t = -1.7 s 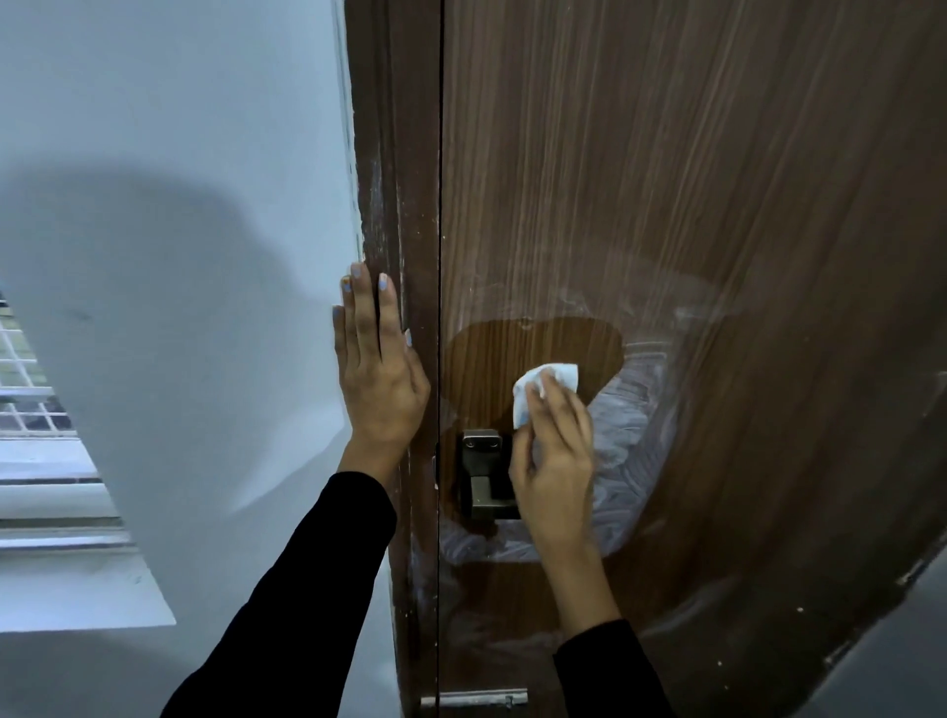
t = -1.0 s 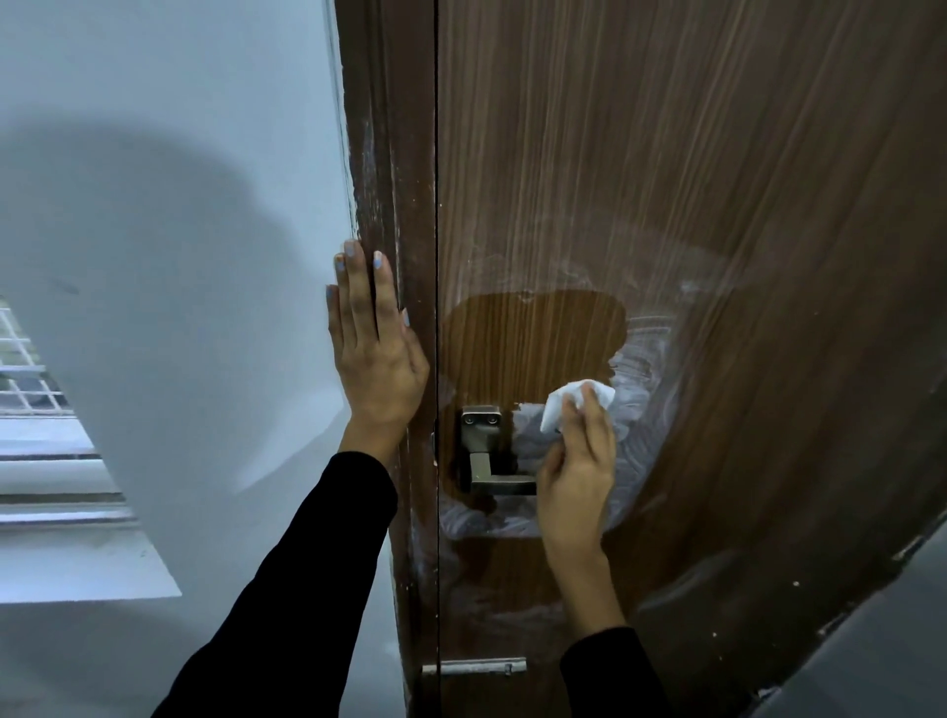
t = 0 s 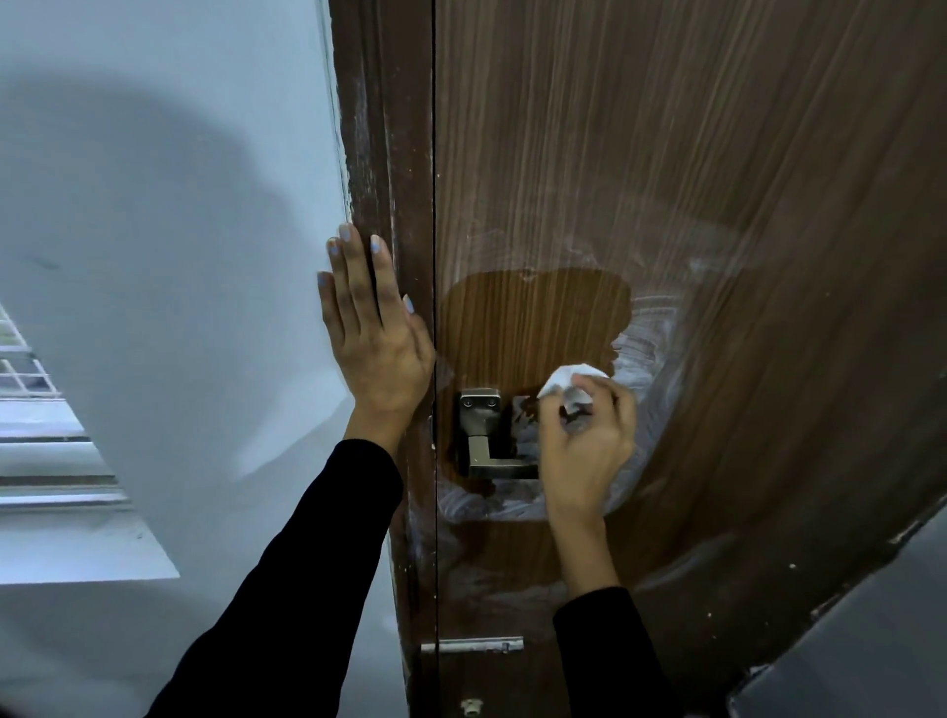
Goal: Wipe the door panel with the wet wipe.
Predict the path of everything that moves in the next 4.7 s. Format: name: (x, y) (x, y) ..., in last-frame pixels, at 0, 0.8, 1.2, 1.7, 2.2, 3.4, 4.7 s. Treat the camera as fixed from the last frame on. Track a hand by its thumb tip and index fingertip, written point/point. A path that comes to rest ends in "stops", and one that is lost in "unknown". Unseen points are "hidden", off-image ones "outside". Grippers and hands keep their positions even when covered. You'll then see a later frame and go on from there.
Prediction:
white wet wipe: (571, 385) (538, 412) (582, 404) (565, 386) (621, 383) (653, 330) (526, 387)
left hand: (397, 292)/(365, 240) (398, 295)/(363, 240) (406, 290)/(376, 232) (417, 293)/(388, 232) (413, 292)/(388, 235) (413, 293)/(389, 236) (407, 302)/(388, 245)
right hand: (559, 390)/(571, 379) (536, 430)/(529, 408) (576, 422)/(577, 397) (568, 404)/(564, 383) (606, 403)/(614, 378) (637, 371)/(656, 321) (539, 404)/(527, 392)

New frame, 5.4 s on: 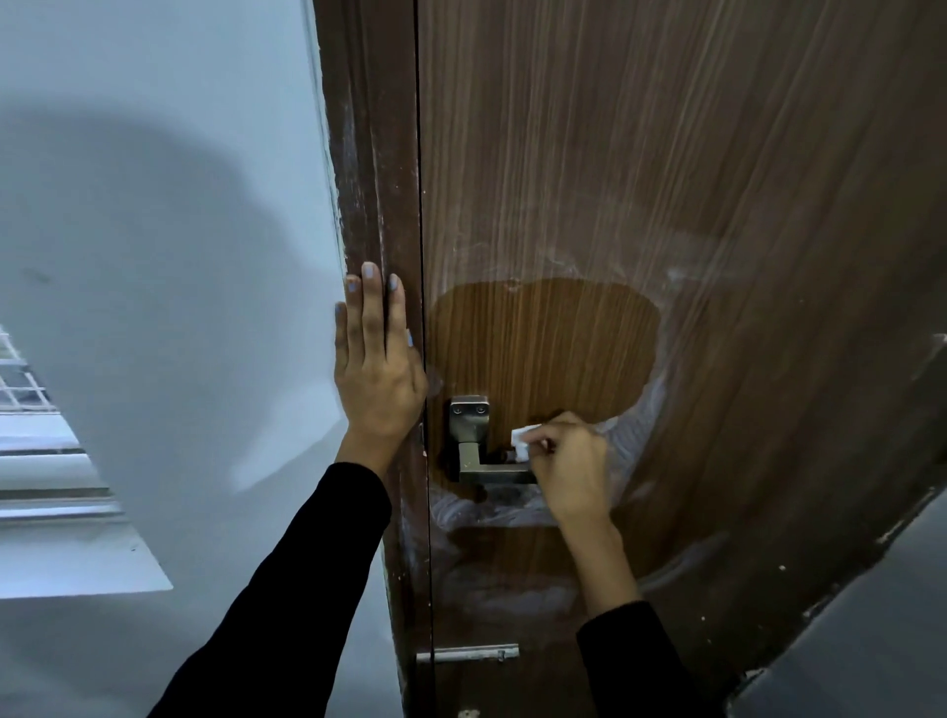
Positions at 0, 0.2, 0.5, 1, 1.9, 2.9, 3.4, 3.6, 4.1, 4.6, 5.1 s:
white wet wipe: (527, 440) (601, 426) (615, 430) (599, 420) (656, 416) (616, 381) (549, 407) (533, 419) (551, 463) (560, 453) (584, 361)
left hand: (395, 326)/(383, 274) (397, 326)/(384, 273) (398, 326)/(384, 275) (401, 329)/(384, 274) (402, 328)/(386, 276) (398, 330)/(384, 276) (541, 397)/(552, 407) (532, 394)/(536, 396) (547, 424)/(503, 394) (554, 427)/(558, 420) (386, 289)/(335, 232)
right hand: (540, 438)/(531, 433) (615, 433)/(606, 415) (616, 437)/(619, 421) (595, 436)/(602, 419) (656, 421)/(665, 406) (632, 367)/(641, 351) (571, 394)/(578, 385) (576, 405)/(555, 396) (548, 440)/(551, 412) (567, 440)/(571, 429) (564, 387)/(575, 362)

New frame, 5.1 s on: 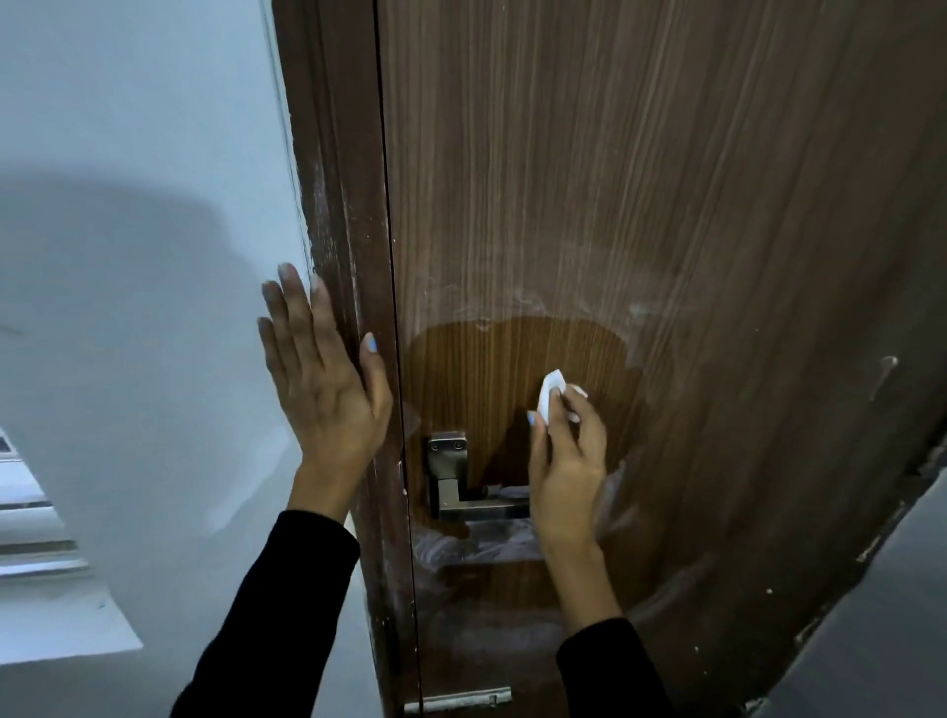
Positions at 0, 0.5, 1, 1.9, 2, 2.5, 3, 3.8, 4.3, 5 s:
white wet wipe: (556, 394) (610, 374) (491, 403) (524, 486) (545, 492) (507, 488) (590, 489) (593, 491) (537, 491) (476, 534)
left hand: (359, 332)/(308, 280) (357, 348)/(313, 297) (357, 350)/(317, 298) (356, 348)/(315, 302) (356, 347)/(315, 303) (354, 347)/(316, 303) (354, 347)/(315, 303) (355, 349)/(314, 304) (362, 393)/(327, 350) (365, 394)/(335, 353)
right hand: (538, 420)/(548, 395) (614, 388)/(625, 361) (502, 425)/(490, 402) (528, 509)/(522, 483) (543, 509)/(545, 485) (500, 514)/(507, 492) (589, 500)/(602, 485) (596, 501)/(604, 483) (516, 525)/(526, 501) (443, 602)/(459, 533)

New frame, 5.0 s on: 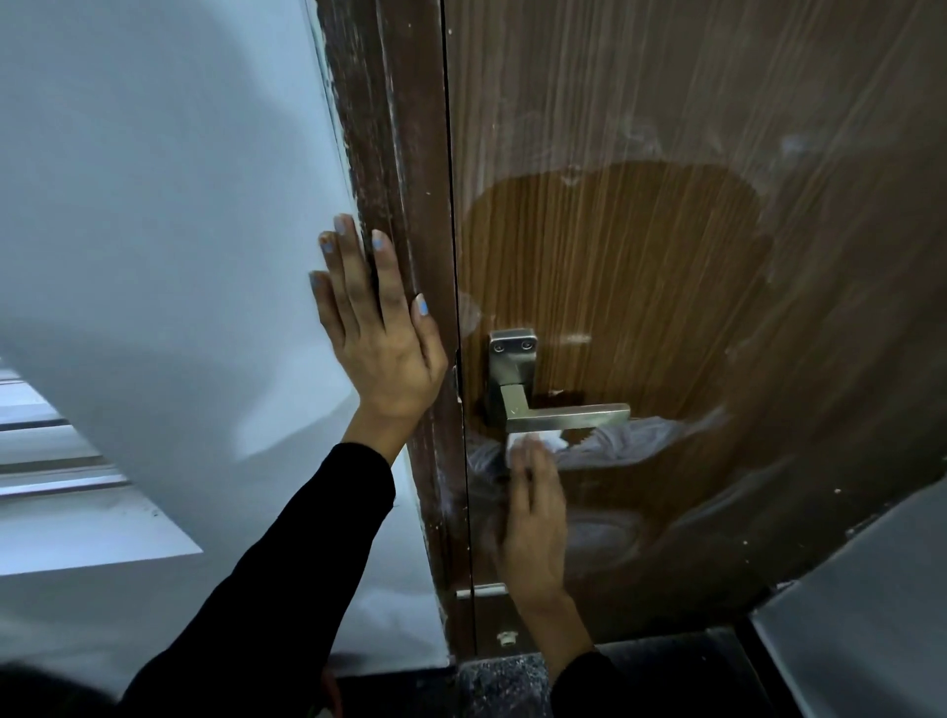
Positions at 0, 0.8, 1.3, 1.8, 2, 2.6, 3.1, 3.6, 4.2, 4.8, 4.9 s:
white wet wipe: (536, 443) (516, 452) (524, 470) (546, 461) (576, 446) (565, 383) (618, 450) (625, 426) (669, 411) (730, 346) (723, 346)
right hand: (502, 511)/(518, 443) (468, 527)/(501, 451) (499, 533)/(515, 462) (505, 513)/(544, 457) (525, 497)/(568, 444) (506, 474)/(536, 402) (545, 507)/(614, 447) (555, 486)/(618, 424) (590, 465)/(662, 409) (643, 412)/(723, 346) (647, 416)/(719, 345)

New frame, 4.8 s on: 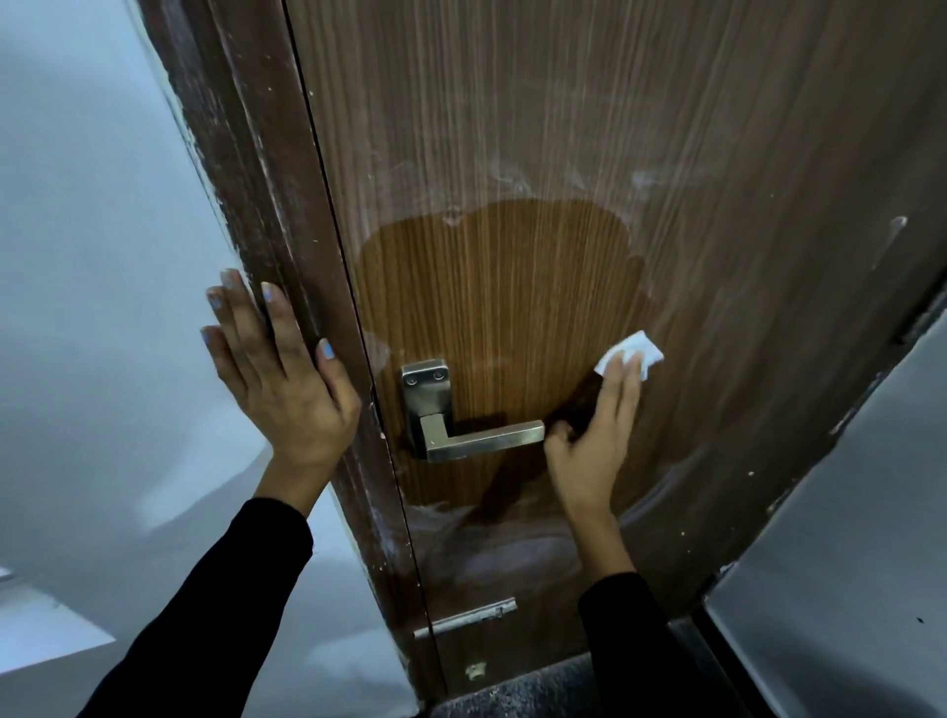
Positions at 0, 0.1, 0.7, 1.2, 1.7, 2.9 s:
white wet wipe: (629, 355) (623, 356) (545, 381) (548, 292) (383, 368) outside
left hand: (313, 331)/(257, 281) (312, 330)/(258, 282) (310, 332)/(253, 279) (314, 334)/(261, 276) (301, 346)/(262, 277) outside
right hand: (563, 425)/(622, 356) (567, 429)/(618, 356) (507, 433)/(533, 381) (542, 334)/(541, 292) (360, 431)/(375, 380) outside

